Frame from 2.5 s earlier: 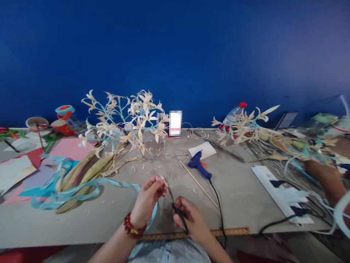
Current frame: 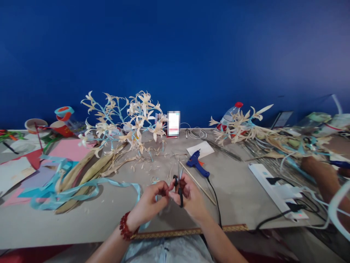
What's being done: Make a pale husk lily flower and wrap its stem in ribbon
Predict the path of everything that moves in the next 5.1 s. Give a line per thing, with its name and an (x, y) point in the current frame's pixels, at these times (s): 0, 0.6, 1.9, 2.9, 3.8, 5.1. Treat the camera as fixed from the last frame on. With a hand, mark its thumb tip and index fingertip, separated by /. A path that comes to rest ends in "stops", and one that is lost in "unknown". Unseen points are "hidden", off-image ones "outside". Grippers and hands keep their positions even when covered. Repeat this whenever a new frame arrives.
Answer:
black-handled scissors: (179, 184) (183, 180) (176, 201) (176, 203) (175, 203) (173, 197)
small pale husk petal: (168, 193) (169, 189) (162, 184) (161, 180) (161, 179) (158, 172)
left hand: (168, 196)/(169, 200) (170, 188)/(168, 189) (165, 186)/(162, 195) (162, 180)/(161, 188) (163, 181)/(162, 189) (155, 170)/(157, 173)
right hand: (169, 194)/(174, 184) (170, 189)/(177, 186) (171, 215)/(182, 208) (175, 216)/(180, 211) (172, 214)/(182, 212) (163, 174)/(160, 174)

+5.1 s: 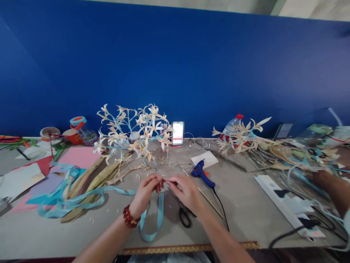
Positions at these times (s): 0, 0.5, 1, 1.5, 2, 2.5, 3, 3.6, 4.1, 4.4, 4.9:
small pale husk petal: (165, 180) (164, 182) (166, 182) (170, 181) (166, 186) (166, 184) (175, 182) (174, 183) (172, 182) (165, 186) (165, 186)
left hand: (162, 179)/(164, 182) (162, 182)/(163, 186) (159, 178)/(162, 180) (156, 179)/(157, 183) (160, 182)/(161, 187) (163, 184)/(167, 187) stops
right hand: (169, 183)/(166, 183) (165, 182)/(164, 184) (171, 181)/(170, 184) (173, 180)/(172, 182) (171, 182)/(170, 185) (169, 184)/(168, 184) (177, 177)/(175, 179) (175, 179)/(173, 181) (175, 179)/(174, 182) (166, 185)/(166, 187) (167, 185)/(166, 185)

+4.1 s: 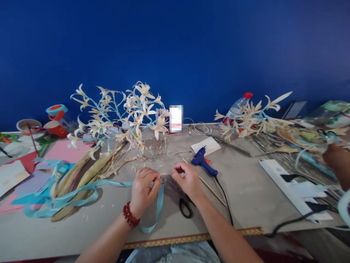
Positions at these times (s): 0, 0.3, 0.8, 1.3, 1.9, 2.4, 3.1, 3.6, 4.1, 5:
small pale husk petal: (171, 173) (162, 178) (163, 178) (163, 176) (162, 177) (165, 177) (167, 176) (165, 185) (165, 184) (162, 183)
left hand: (159, 177)/(162, 181) (160, 177)/(163, 181) (160, 177)/(163, 181) (158, 177)/(161, 181) (159, 177)/(157, 186) (163, 177)/(164, 182) (157, 177)/(159, 181) (164, 182)/(162, 187) (161, 182)/(160, 185) (163, 184)/(163, 185)
right hand: (173, 170)/(172, 173) (164, 177)/(164, 179) (164, 177)/(163, 177) (166, 176)/(164, 174) (168, 181)/(160, 174) (165, 173)/(166, 177) (170, 173)/(172, 177) (167, 185)/(168, 185) (170, 182)/(169, 181) (165, 182)/(168, 183)

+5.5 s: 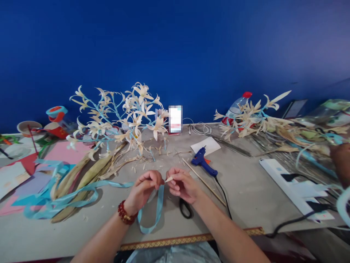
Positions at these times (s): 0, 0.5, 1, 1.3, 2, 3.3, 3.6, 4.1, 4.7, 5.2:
small pale husk petal: (168, 180) (164, 183) (163, 183) (164, 180) (164, 152) hidden hidden hidden hidden hidden
left hand: (156, 181)/(155, 188) (161, 182)/(160, 184) (158, 180)/(158, 185) (159, 180)/(158, 183) (155, 173)/(155, 174) (153, 169)/(155, 166) (163, 180)/(167, 172) (172, 170)/(173, 162) (171, 171)/(174, 163) (179, 158)/(181, 158)
right hand: (169, 178)/(172, 180) (164, 183)/(166, 184) (168, 179)/(168, 179) (169, 178)/(172, 178) (165, 152)/(163, 154) (179, 179)/(181, 188) (178, 179)/(181, 188) (179, 178)/(181, 186) (179, 178)/(181, 187) (184, 181)/(186, 189)

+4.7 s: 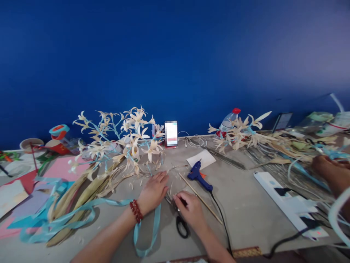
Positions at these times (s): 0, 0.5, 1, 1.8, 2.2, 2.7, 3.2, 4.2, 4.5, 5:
black-handled scissors: (178, 213) (178, 213) (178, 213) (189, 210) (195, 223) stops
light blue ribbon: (90, 205) (90, 205) (90, 205) (90, 205) (88, 206) (86, 208) (64, 219) (83, 208) stops
left hand: (167, 188)/(170, 179) (174, 174)/(177, 173) (169, 175)/(170, 177) (151, 189)/(155, 188) (149, 215)/(150, 210) (120, 221)/(122, 223) (106, 196)/(107, 187) (145, 203)/(153, 197) (145, 201)/(154, 194) (166, 193)/(172, 188)
right hand: (174, 196)/(176, 204) (180, 199)/(181, 207) (179, 200)/(180, 206) (196, 213)/(191, 210) (170, 195)/(165, 191) (160, 202)/(154, 193) (155, 208)/(150, 195) (184, 189)/(178, 179) (163, 211)/(154, 199) (178, 204)/(171, 198)

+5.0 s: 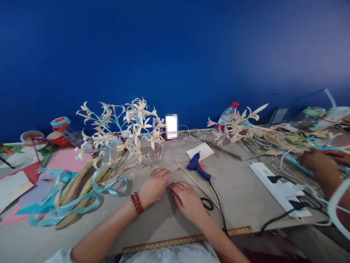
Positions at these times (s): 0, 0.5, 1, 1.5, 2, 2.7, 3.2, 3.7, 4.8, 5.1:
thin wooden stick: (198, 185) (195, 180) (203, 190) (195, 191) (192, 202) (191, 200) (202, 187) (214, 177) (188, 179) (176, 170)
left hand: (167, 181)/(173, 176) (169, 175)/(170, 178) (156, 186)/(157, 189) (160, 174)/(163, 162) (164, 179)/(169, 175) (175, 187)/(175, 188) (156, 185)/(156, 188) (170, 196)/(176, 186) (153, 186)/(159, 186) (152, 187)/(158, 185)
right hand: (179, 191)/(172, 186) (199, 179)/(198, 181) (205, 193)/(205, 195) (202, 196)/(201, 200) (201, 202)/(200, 207) (197, 203)/(197, 209) (207, 193)/(206, 196) (218, 184)/(216, 180) (192, 183)/(189, 182) (175, 176)/(173, 175)

